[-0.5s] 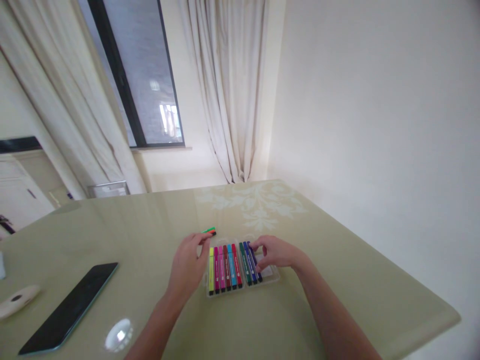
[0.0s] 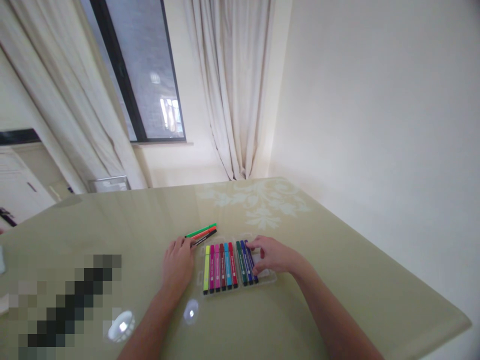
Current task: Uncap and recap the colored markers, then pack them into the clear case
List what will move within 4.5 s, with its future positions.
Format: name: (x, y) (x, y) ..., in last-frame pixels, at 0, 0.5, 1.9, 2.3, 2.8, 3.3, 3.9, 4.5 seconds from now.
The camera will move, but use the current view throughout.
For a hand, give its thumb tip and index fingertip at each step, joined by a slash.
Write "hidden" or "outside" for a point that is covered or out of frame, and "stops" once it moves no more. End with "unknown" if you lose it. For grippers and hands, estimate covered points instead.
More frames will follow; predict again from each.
purple marker: (251, 261) (237, 257) stops
black marker: (204, 238) (238, 241) (249, 265) stops
orange marker: (203, 234) (203, 234) (203, 234) (202, 235) (223, 238) (262, 246) (252, 262) (250, 262)
left hand: (192, 245)/(194, 244) (233, 257)/(236, 251) (250, 287)/(251, 262) (187, 246)/(195, 238) (210, 245)/(215, 243) (250, 289)/(257, 268) (246, 287)/(258, 268) (246, 285)/(257, 267)
right hand: (253, 275)/(244, 256) (237, 240)/(234, 239) (249, 253)/(245, 247) (248, 250)/(245, 248) (237, 237)/(234, 233) (255, 232)/(254, 225) (249, 248)/(246, 240) (251, 249)/(247, 239)

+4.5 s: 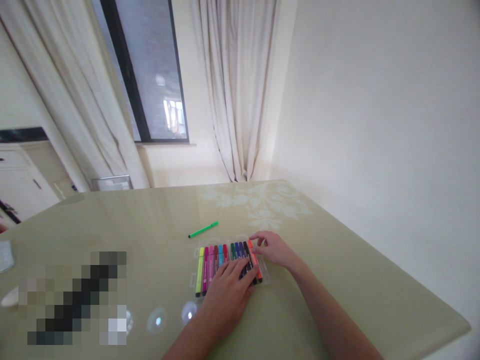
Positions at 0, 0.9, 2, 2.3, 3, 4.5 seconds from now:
clear plastic marker case: (229, 267) (229, 267) (229, 267) (229, 267) (229, 267) (229, 245)
bright green marker: (203, 230) (206, 229) (256, 242) (258, 258) (259, 259) (231, 244)
yellow marker: (199, 272) (199, 272) (199, 272) (199, 272) (199, 272) (226, 242)
left hand: (248, 285)/(260, 268) (189, 244)/(197, 233) (246, 278)/(252, 256) (253, 286)/(263, 265) (255, 288)/(262, 265) (233, 255)/(228, 237)
right hand: (253, 250)/(249, 240) (253, 250)/(249, 244) (252, 231)/(251, 233) (253, 248)/(252, 241) (257, 248)/(252, 242) (234, 247)/(232, 239)

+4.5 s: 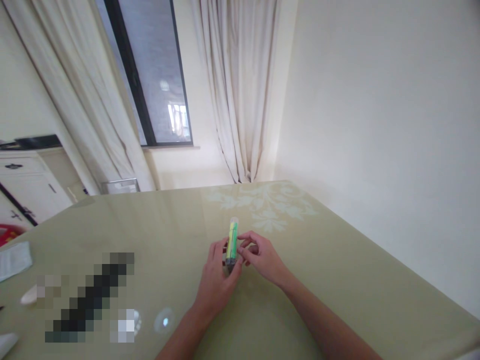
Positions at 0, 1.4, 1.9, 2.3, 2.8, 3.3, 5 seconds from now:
clear plastic marker case: (233, 246) (236, 256) (233, 254) (244, 251) (259, 249) (266, 232) (306, 229)
bright green marker: (235, 245) (237, 253) (233, 251) (246, 248) hidden hidden hidden
yellow marker: (230, 243) (233, 251) (230, 249) (243, 245) hidden hidden hidden
left hand: (237, 257)/(232, 239) (231, 263)/(232, 244) (231, 260)/(231, 243) (243, 275)/(242, 242) (241, 277)/(252, 257) (230, 272)/(239, 279) (243, 280)/(252, 267)
right hand: (238, 249)/(236, 240) (244, 247)/(240, 227) (245, 241)/(237, 233) (254, 230)/(248, 224) (263, 230)/(261, 227) (260, 237)/(258, 230) (219, 278)/(215, 266)

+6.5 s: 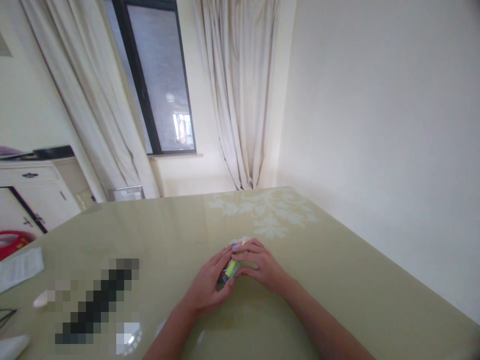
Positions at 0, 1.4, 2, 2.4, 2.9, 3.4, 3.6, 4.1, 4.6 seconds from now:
clear plastic marker case: (233, 264) (236, 261) (277, 276) stops
black marker: hidden (243, 267) (292, 269) stops
orange marker: hidden (247, 265) (297, 269) stops
bright green marker: hidden (251, 264) (303, 271) stops
yellow marker: (230, 269) (223, 244) (246, 275) (250, 276) (256, 269) (209, 247) (204, 252) (193, 264) (193, 264)
magenta marker: hidden (225, 249) (251, 275) (256, 281) (259, 273) (212, 249) (207, 254) (197, 260) (197, 260)
pink marker: hidden (226, 253) (259, 280) (259, 280) (259, 280) (259, 280) (259, 280) (261, 277) (256, 266)
brownish maroon marker: hidden (228, 257) (265, 283) (265, 283) (265, 283) (265, 283) (265, 283) (265, 281) (259, 268)
light blue marker: hidden (229, 260) (269, 285) stops
red marker: hidden (231, 264) (275, 286) stops
left hand: (232, 277)/(237, 250) (217, 248)/(225, 239) (254, 306)/(252, 273) (259, 309)/(252, 263) (259, 298)/(250, 259) (205, 260)/(208, 258) (204, 259)/(204, 259) (264, 310)/(255, 275) (260, 300)/(250, 260)
right hand: (236, 275)/(229, 258) (259, 234)/(256, 229) (254, 249)/(246, 250) (251, 249)/(248, 254) (251, 236)/(261, 251) (259, 235)/(259, 249) (254, 242)/(258, 256) (253, 238)/(260, 251) (254, 234)/(264, 252)

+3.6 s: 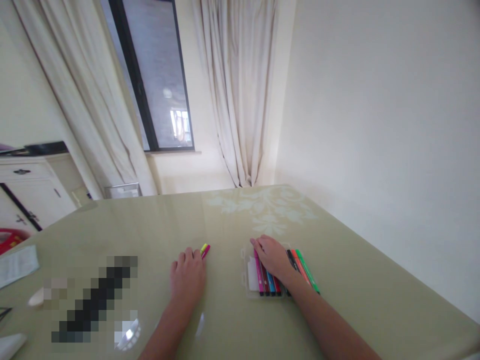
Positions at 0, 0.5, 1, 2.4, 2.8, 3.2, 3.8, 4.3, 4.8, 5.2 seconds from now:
yellow marker: (203, 249) (192, 261) stops
magenta marker: (206, 251) (197, 258) stops
pink marker: (259, 274) (261, 274) (255, 263) (212, 271) (219, 258) (207, 250) (206, 247) stops
brownish maroon marker: (265, 278) (265, 278) (259, 265) (203, 265) hidden hidden hidden hidden (205, 246) (204, 246)
light blue marker: (271, 283) (271, 283) (271, 283) (263, 268) (261, 250) (245, 256) (218, 244) (218, 251) (210, 249) (206, 245)
red marker: (277, 286) (277, 286) (277, 286) (268, 273) (264, 254) (249, 260) (210, 247) (213, 248) (211, 245) (207, 245)
left hand: (203, 256)/(202, 256) (263, 306)/(254, 271) (259, 296)/(249, 257) (254, 297)/(252, 270) (218, 257)/(218, 248) (207, 252)/(207, 244) (202, 260)/(212, 244) (213, 259)/(214, 247) stops
right hand: (253, 239)/(257, 253) (251, 235)/(258, 248) (253, 232)/(263, 249) (252, 238)/(261, 249) (264, 224)/(269, 239) (251, 231)/(255, 245) (266, 225)/(264, 235) (258, 239)/(261, 247) stops

